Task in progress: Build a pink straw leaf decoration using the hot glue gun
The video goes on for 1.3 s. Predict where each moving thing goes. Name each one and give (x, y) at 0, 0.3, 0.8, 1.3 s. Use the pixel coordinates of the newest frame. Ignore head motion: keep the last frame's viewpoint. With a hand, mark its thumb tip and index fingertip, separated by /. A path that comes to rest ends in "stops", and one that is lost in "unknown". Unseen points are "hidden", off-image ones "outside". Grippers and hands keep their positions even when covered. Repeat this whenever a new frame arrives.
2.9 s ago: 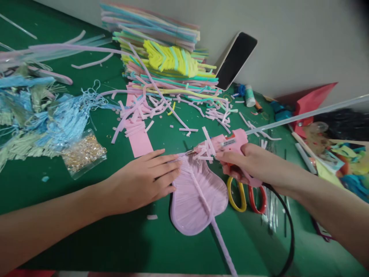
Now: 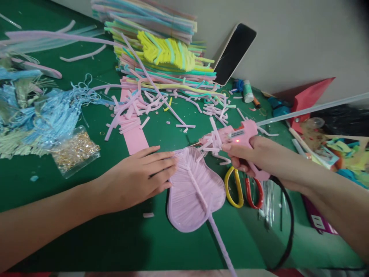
right hand: (218, 148)/(237, 165) (218, 148)/(237, 166) (221, 149)/(246, 168) (220, 147)/(242, 166)

